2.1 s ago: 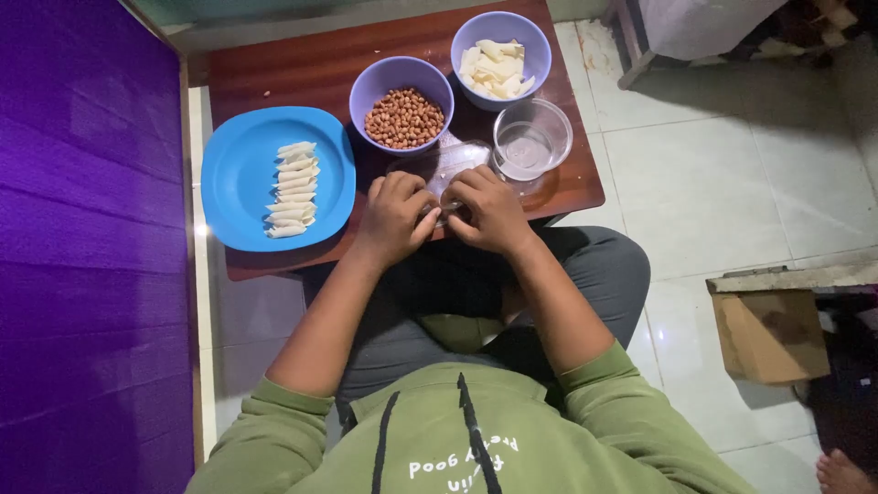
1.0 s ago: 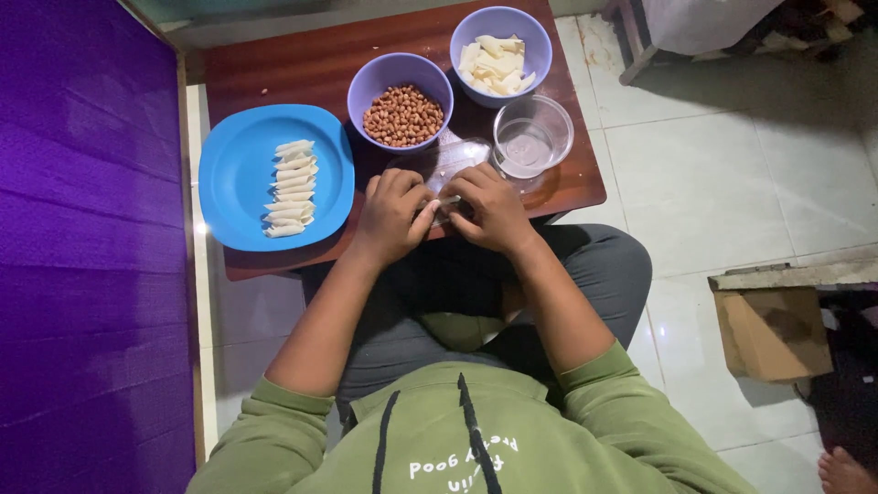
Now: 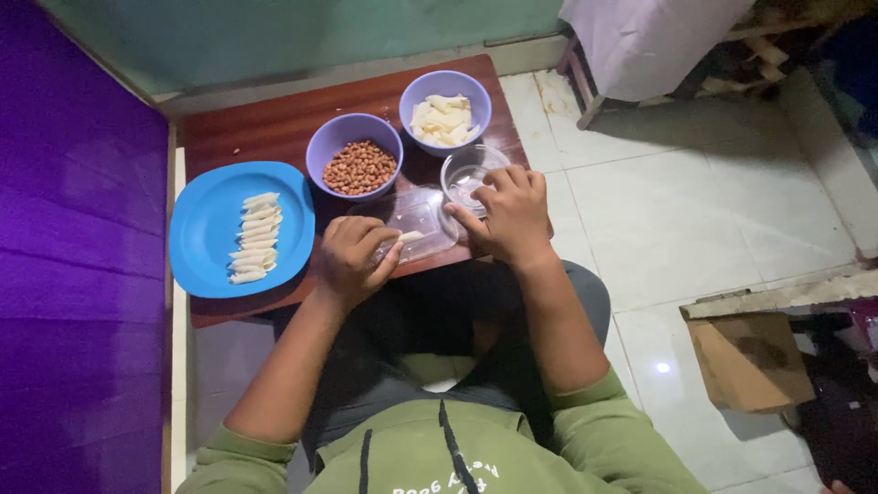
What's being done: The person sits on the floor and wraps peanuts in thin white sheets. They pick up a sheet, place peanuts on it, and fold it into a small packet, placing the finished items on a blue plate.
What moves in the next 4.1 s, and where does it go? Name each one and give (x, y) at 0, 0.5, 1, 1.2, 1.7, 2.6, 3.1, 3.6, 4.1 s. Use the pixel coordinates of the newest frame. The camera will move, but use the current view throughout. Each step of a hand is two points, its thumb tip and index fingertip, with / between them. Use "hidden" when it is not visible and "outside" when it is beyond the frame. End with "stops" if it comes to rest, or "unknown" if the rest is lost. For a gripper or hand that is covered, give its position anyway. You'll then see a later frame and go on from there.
small white rolled peanut packet: (405, 239) (411, 221) (397, 214) (396, 215) (398, 219) (402, 226) (405, 227) stops
left hand: (400, 243)/(395, 234) (408, 228)/(405, 222) (396, 222)/(390, 218) (396, 222)/(391, 218) (398, 226)/(392, 220) (404, 233)/(398, 225) stops
right hand: (448, 205)/(476, 198) (440, 200)/(474, 198) (396, 239)/(395, 218) (397, 237)/(397, 223) (399, 247)/(402, 226) (405, 236)/(410, 227) (408, 231)/(413, 231) (403, 236)/(405, 224) (402, 239)/(406, 235)

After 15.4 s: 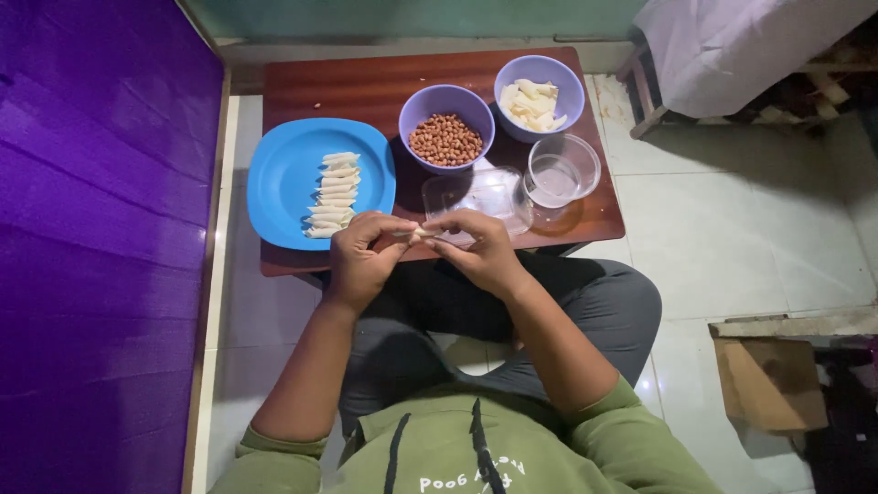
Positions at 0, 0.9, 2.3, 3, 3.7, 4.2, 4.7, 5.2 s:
small white rolled peanut packet: (416, 235) (433, 218) (447, 223) stops
left hand: (412, 240)/(411, 231) (435, 216)/(434, 194) (452, 230)/(455, 211) (456, 230)/(457, 209) (459, 233)/(457, 208) (458, 233)/(457, 207) (455, 229)/(455, 204) (454, 227)/(453, 203)
right hand: (422, 243)/(424, 224) (436, 267)/(473, 217) (457, 227)/(460, 218) (460, 225)/(462, 217) (458, 224)/(460, 215) (458, 224)/(460, 217) (459, 225)/(460, 218) (455, 232)/(458, 218)

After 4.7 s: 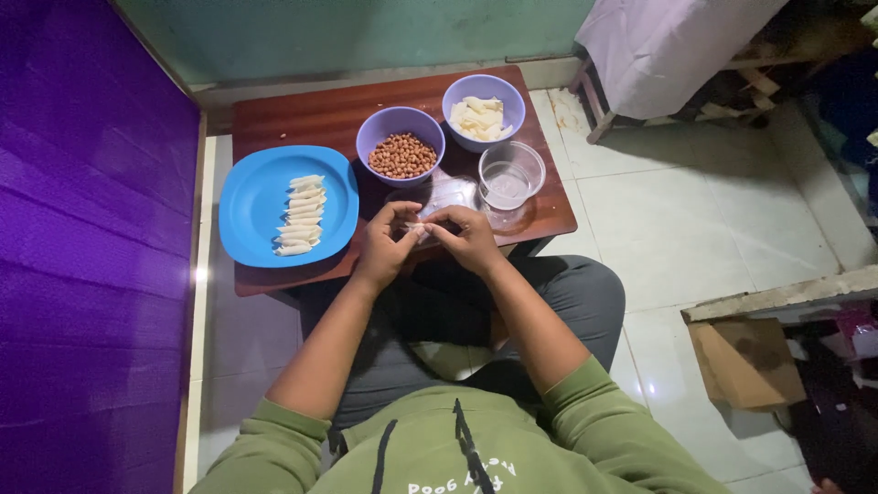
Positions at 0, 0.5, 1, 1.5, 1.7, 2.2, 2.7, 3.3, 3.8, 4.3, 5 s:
small white rolled peanut packet: (414, 226) (417, 226) (420, 226) (421, 227) (425, 224) (427, 227) (421, 232) (416, 224) (347, 221) (275, 206) (284, 208)
left hand: (423, 233)/(421, 208) (423, 231)/(419, 209) (428, 234)/(419, 210) (431, 235)/(419, 211) (432, 236)/(419, 208) (437, 241)/(423, 215) (430, 237)/(424, 218) (418, 233)/(418, 222) (348, 231)/(347, 220) (273, 217)/(273, 206) (279, 217)/(282, 208)
right hand: (426, 228)/(426, 221) (423, 235)/(425, 222) (426, 233)/(429, 222) (425, 234)/(430, 222) (426, 232)/(430, 221) (428, 235)/(430, 223) (430, 235)/(429, 225) (416, 222)/(419, 222) (351, 219)/(350, 221) (288, 205)/(283, 204) (299, 213)/(294, 214)

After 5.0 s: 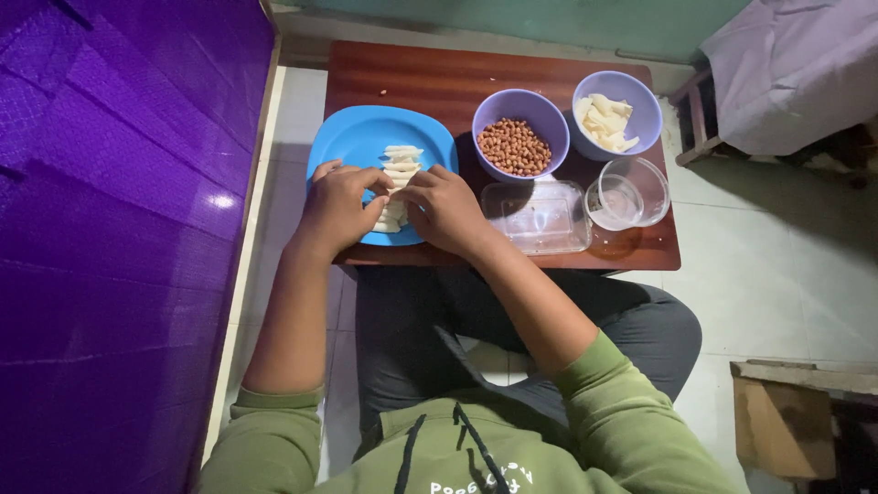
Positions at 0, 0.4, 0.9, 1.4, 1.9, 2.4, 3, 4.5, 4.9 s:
left hand: (381, 199)/(387, 191) (380, 198)/(387, 195) (383, 209)/(389, 191) (432, 238)/(440, 216) (506, 230)/(513, 185) (512, 173)/(518, 150) (506, 182)/(510, 151) (511, 155)/(511, 147) (516, 163)/(515, 147)
right hand: (411, 203)/(405, 203) (415, 201)/(409, 202) (414, 212)/(409, 195) (442, 260)/(442, 233) (542, 237)/(550, 188) (532, 182)/(548, 150) (521, 178)/(533, 141) (521, 148)/(528, 142) (536, 171)/(536, 152)

